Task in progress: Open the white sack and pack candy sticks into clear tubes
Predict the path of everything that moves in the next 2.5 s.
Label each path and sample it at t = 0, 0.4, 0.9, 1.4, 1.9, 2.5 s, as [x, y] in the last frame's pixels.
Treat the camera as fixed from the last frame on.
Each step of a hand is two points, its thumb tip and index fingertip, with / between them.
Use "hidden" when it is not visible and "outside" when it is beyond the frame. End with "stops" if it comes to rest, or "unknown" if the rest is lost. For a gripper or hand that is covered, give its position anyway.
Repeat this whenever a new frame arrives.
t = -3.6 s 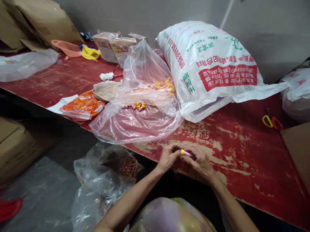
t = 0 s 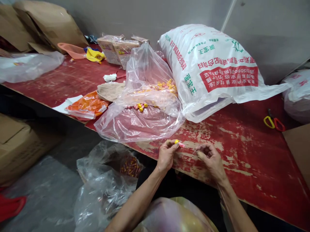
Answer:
clear tube with yellow cap and pink label: [179, 144] [191, 152] [205, 159] [177, 156] [148, 154] hidden
left hand: [181, 144]/[177, 144] [186, 151]/[188, 148] [193, 161]/[200, 160] [186, 149]/[191, 148] [146, 156]/[145, 153] [133, 124]/[135, 123]
right hand: [197, 152]/[198, 148] [190, 154]/[189, 149] [203, 161]/[204, 162] [199, 156]/[199, 160] [210, 114]/[207, 113] [203, 96]/[202, 98]

